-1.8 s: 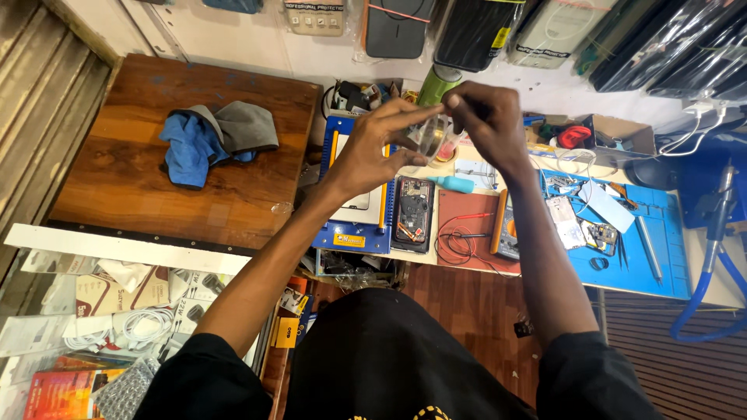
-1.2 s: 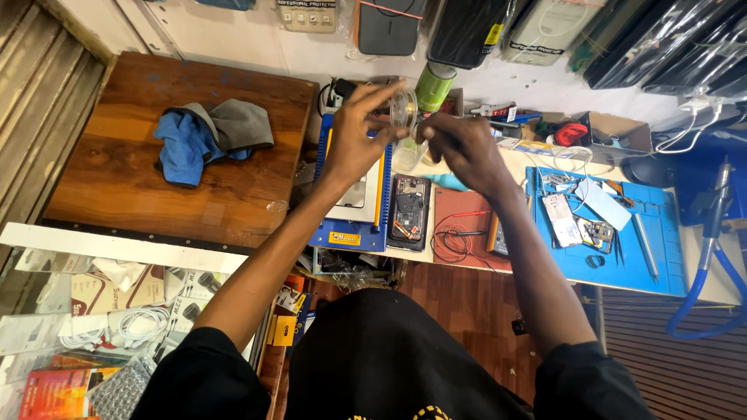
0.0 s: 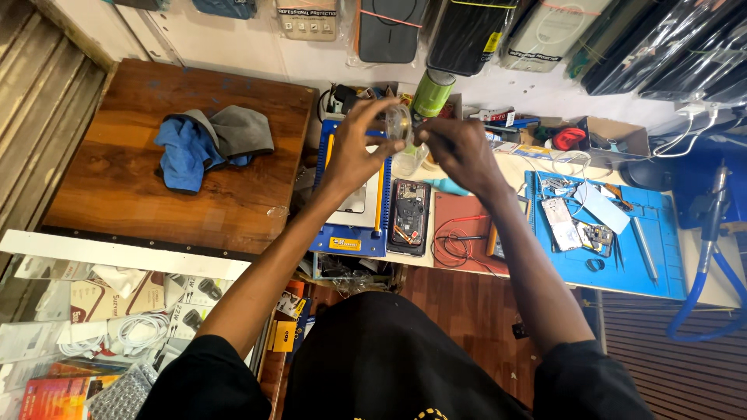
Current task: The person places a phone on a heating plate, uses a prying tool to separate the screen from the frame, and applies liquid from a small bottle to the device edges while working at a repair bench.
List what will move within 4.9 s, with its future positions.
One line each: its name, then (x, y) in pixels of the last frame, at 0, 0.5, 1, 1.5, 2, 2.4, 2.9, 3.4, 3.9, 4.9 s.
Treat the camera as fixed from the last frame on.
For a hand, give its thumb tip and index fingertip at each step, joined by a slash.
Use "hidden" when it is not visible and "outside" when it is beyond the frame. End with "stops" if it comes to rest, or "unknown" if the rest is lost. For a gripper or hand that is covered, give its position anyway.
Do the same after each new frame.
wire spool with blue label: (399, 125) (418, 144) (402, 117) (399, 112) (425, 124) (424, 123) (418, 134) (438, 148) (475, 166) (458, 170)
left hand: (405, 145)/(399, 101) (412, 166)/(427, 114) (381, 111)/(403, 109) (372, 102)/(402, 106) (400, 111)/(438, 120) (399, 111)/(440, 119) (391, 118)/(453, 131) (418, 121)/(474, 146) (458, 142)/(503, 152) (470, 172)/(480, 159)
right hand: (428, 137)/(421, 136) (439, 117)/(438, 129) (427, 130)/(421, 137) (429, 141)/(416, 141) (481, 162)/(467, 162) (514, 176)/(496, 174) (480, 173)/(480, 161) (480, 179)/(480, 168) (498, 201)/(497, 202) (545, 150)/(537, 139)

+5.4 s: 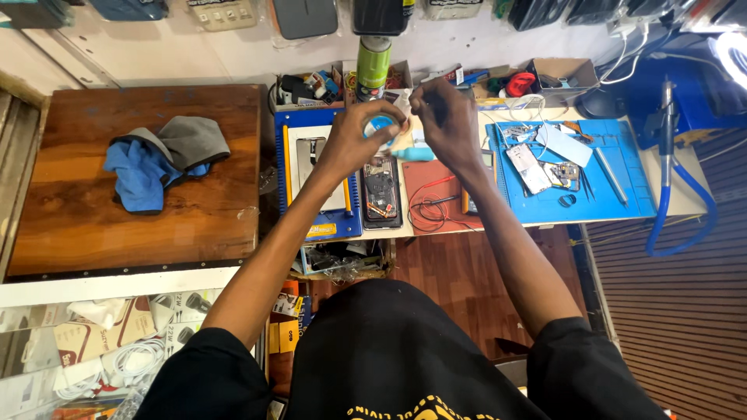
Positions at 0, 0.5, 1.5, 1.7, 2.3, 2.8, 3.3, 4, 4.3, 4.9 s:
wire spool with blue label: (381, 128) (368, 119) (380, 139) (374, 139) (334, 130) (312, 132) (298, 159) (294, 165) stops
left hand: (401, 129)/(403, 118) (381, 123)/(389, 107) (391, 136)/(392, 119) (382, 134)/(378, 114) (341, 120)/(344, 112) (319, 119)/(321, 118) (321, 159)/(305, 155) (316, 172)/(294, 165) (319, 171)/(298, 167) (319, 169)/(300, 169)
right hand: (418, 101)/(419, 97) (401, 152)/(398, 150) (404, 106)/(402, 80) (390, 129)/(383, 112) (394, 121)/(398, 134) (375, 100)/(376, 110) (342, 142)/(351, 153) (332, 185)/(347, 167) stops

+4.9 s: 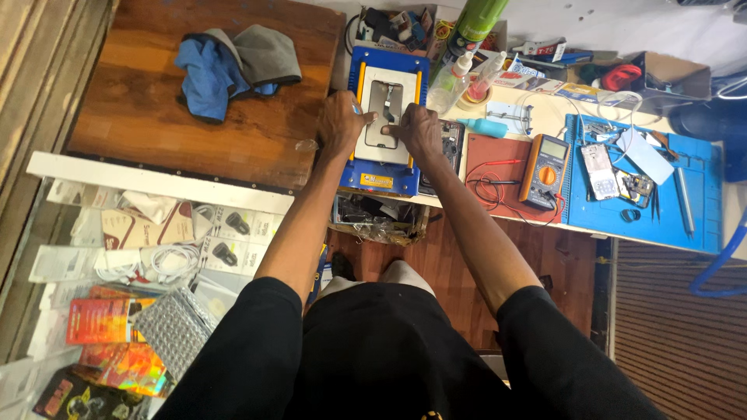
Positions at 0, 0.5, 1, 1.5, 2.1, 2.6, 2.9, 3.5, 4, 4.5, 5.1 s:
wire spool with blue label: (356, 111) (357, 116) (357, 121) (361, 118) (357, 117) (358, 122) (350, 126) (344, 116) stops
left hand: (378, 117)/(358, 112) (375, 118)/(354, 113) (376, 120)/(358, 120) (375, 124)/(358, 118) (375, 126)/(359, 126) (377, 128)/(366, 128) (371, 126)/(364, 124) (351, 98)/(354, 110) stops
right hand: (383, 132)/(407, 126) (379, 132)/(393, 119) (382, 130)/(400, 118) (382, 135)/(404, 133) (382, 136)/(403, 137) (384, 138)/(402, 142) (414, 119)/(417, 138) stops

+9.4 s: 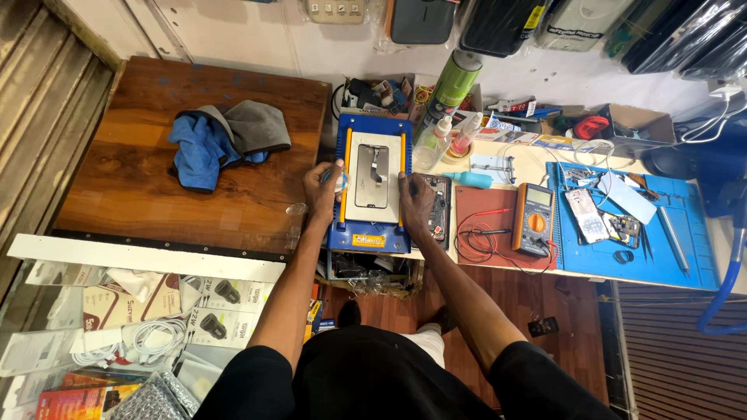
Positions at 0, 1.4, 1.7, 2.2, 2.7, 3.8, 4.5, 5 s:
wire spool with blue label: (335, 180) (331, 168) (334, 146) (331, 140) (335, 139) (334, 144) stops
left hand: (342, 161)/(345, 172) (338, 149)/(338, 158) (344, 130)/(342, 132) (348, 132)/(340, 133) (352, 135)/(341, 135) (351, 140)/(342, 140) stops
right hand: (402, 174)/(408, 191) (397, 171)/(403, 183) (411, 138)/(404, 150) (407, 137)/(404, 149) (398, 147)/(407, 149) (400, 145)/(409, 151) (399, 148)/(410, 153) (401, 147)/(413, 157)

